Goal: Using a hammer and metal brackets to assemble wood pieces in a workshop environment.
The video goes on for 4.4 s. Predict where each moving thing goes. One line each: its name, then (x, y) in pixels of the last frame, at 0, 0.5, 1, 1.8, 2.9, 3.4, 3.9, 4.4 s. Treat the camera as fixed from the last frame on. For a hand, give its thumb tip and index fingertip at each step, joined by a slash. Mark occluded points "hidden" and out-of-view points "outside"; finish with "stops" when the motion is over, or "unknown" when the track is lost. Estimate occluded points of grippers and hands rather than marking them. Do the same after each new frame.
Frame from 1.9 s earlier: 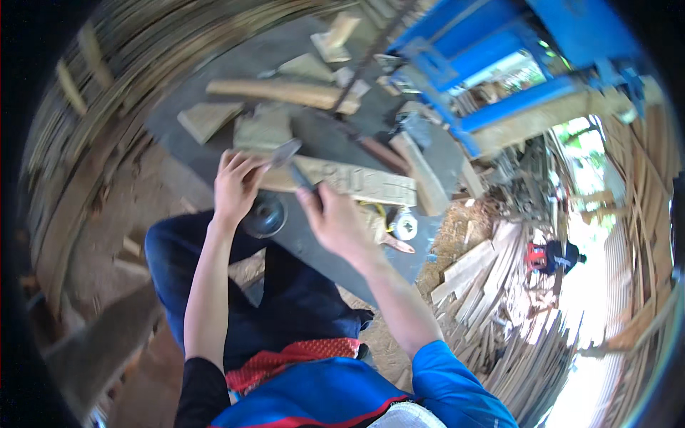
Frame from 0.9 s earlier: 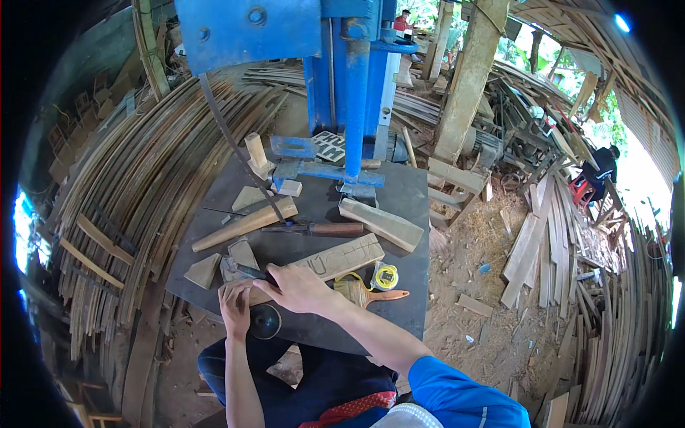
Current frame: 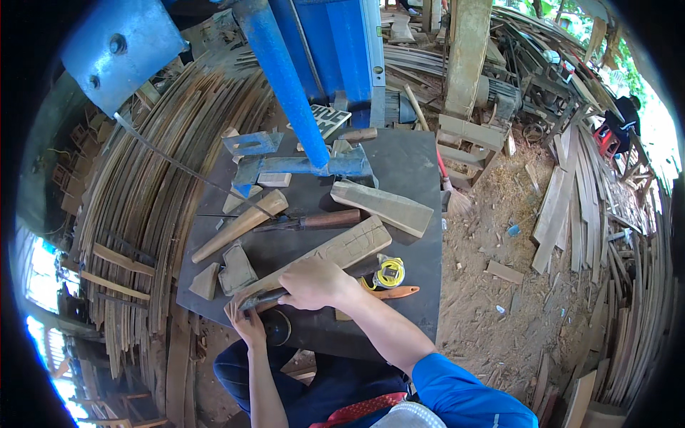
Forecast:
metal hammer with dark handle: (270, 296) (256, 301) (251, 302) (260, 273) (261, 287) (250, 280) (261, 289) (253, 280)
left hand: (249, 307)/(247, 296) (250, 305)/(245, 293) (252, 309)/(249, 306) (260, 297)/(256, 293) stops
right hand: (286, 303)/(299, 291) (263, 310)/(277, 297) (256, 309)/(270, 298) (266, 281)/(286, 279) (265, 291)/(285, 287) (255, 289)/(276, 284) (265, 293)/(285, 286) (257, 288)/(280, 286)

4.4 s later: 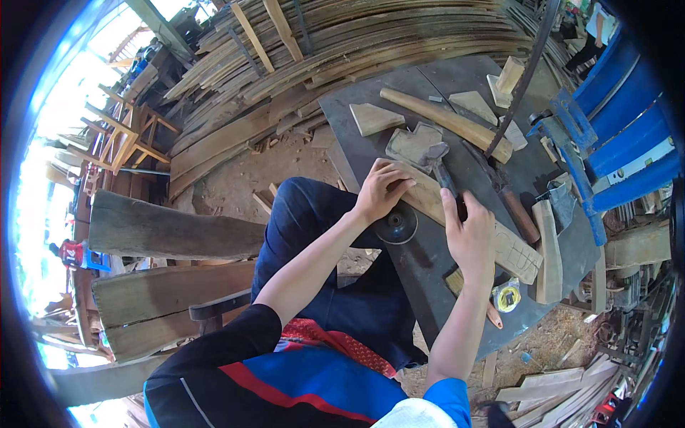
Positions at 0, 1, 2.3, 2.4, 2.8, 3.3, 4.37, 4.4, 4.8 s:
metal hammer with dark handle: (444, 179) (448, 181) (418, 185) (422, 176) (422, 177) (462, 175) (436, 180) (432, 185) (439, 183)
left hand: (410, 185)/(410, 178) (415, 186)/(415, 179) (396, 180)/(395, 172) (395, 176)/(393, 164) (393, 176)/(395, 169) (415, 182)/(419, 171) (405, 183)/(409, 174) (396, 184)/(401, 174) (402, 181)/(405, 175)
right hand: (445, 190)/(452, 209) (448, 191)/(460, 208) (421, 190)/(429, 200) (425, 185)/(430, 195) (430, 184)/(433, 189) (460, 182)/(457, 193) (440, 190)/(449, 207) (430, 191)/(440, 205) (440, 192)/(450, 203)

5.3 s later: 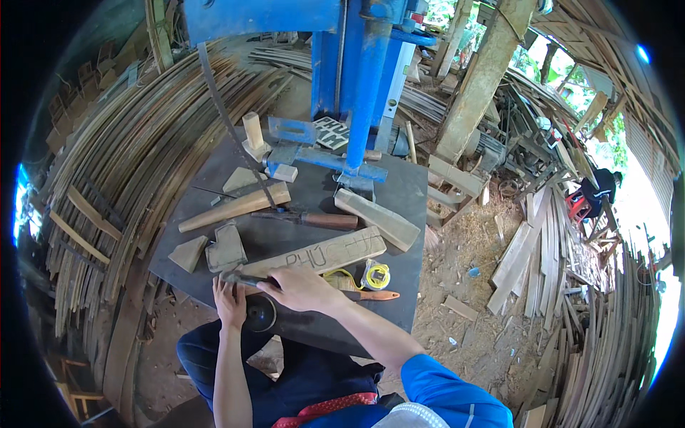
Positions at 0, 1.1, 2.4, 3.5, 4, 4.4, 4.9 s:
metal hammer with dark handle: (255, 280) (273, 260) (279, 256) (276, 254) (275, 254) (266, 269) (268, 270)
left hand: (240, 281)/(238, 276) (254, 272)/(251, 259) (250, 272)/(249, 256) (250, 271)/(247, 258) stops
right hand: (261, 285)/(275, 283) (274, 267)/(292, 272) stops

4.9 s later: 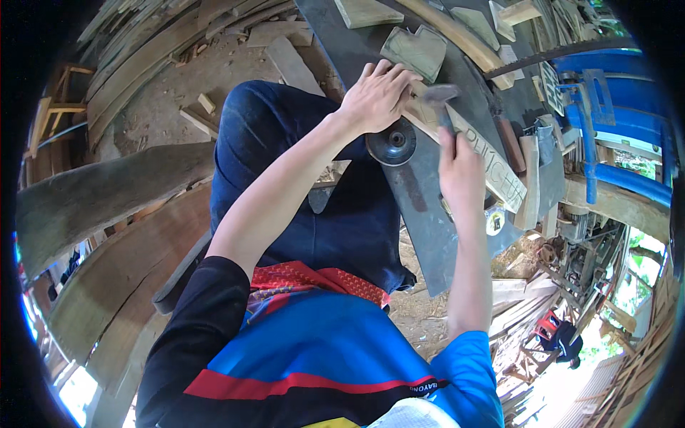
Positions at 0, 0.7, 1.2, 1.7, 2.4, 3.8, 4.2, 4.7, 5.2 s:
metal hammer with dark handle: (445, 121) (475, 125) (465, 126) (442, 123) (462, 115) (445, 122) (472, 127) (488, 174) (471, 168)
left hand: (409, 92)/(417, 79) (412, 91)/(421, 79) (413, 93)/(419, 81) (410, 86)/(414, 75) (413, 83)/(414, 72) (409, 81)/(409, 71) (409, 82)/(412, 72) (395, 108)/(411, 98) (379, 109)/(407, 92)
right hand: (457, 129)/(457, 144) (456, 134)/(458, 148) (451, 136)/(456, 153) (444, 136)/(448, 148) (460, 120)/(461, 137) (443, 127)/(456, 146) (466, 135)/(469, 159) (473, 169)/(470, 185) (453, 170)/(448, 184)

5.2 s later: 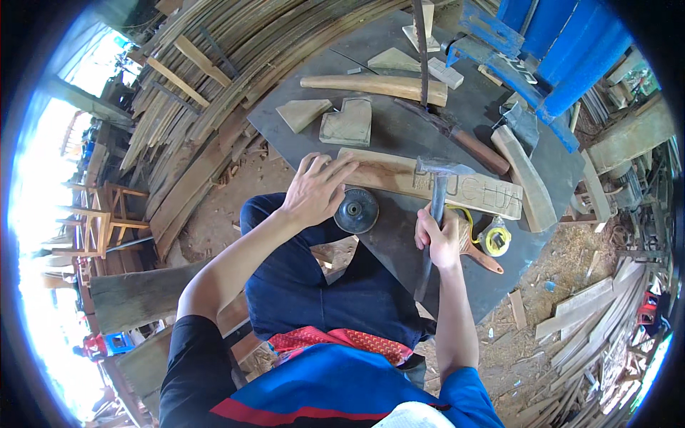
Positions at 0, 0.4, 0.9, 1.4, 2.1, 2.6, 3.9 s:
metal hammer with dark handle: (438, 198) (437, 197) (442, 204) (441, 198) (431, 198) (428, 195) (400, 171)
left hand: (340, 187)/(354, 162) (346, 184)/(355, 164) (354, 187)/(359, 167) (357, 186)/(361, 166) (348, 191)/(354, 169) (353, 183)/(355, 150) (353, 163)/(353, 143)
right hand: (419, 209)/(424, 223) (418, 206)/(421, 219) (427, 204)/(428, 213) (428, 203)/(430, 221) (417, 203)/(418, 215) (429, 206)/(415, 207) (393, 189)/(411, 201)

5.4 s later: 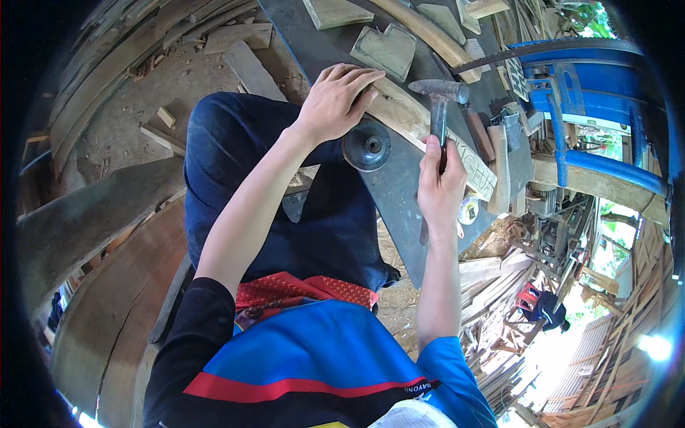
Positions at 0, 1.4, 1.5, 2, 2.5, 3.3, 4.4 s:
metal hammer with dark handle: (438, 123) (436, 130) (421, 127) (423, 128) (422, 127) (411, 151) (425, 153)
small silver metal bracket: (405, 2) (405, 2) (405, 2) (405, 2) (405, 2) (405, 2) (357, 146)
left hand: (374, 92)/(384, 71) (374, 92)/(382, 70) (375, 91)/(383, 70) (373, 90)/(381, 68) (371, 91)/(381, 70) outside (356, 143)/(352, 141)
right hand: (431, 141)/(424, 147) (421, 144)/(423, 156) (416, 141)/(416, 151) (417, 143)/(421, 155) (422, 143)/(423, 157) (397, 155)/(395, 172) (403, 156)/(396, 163)

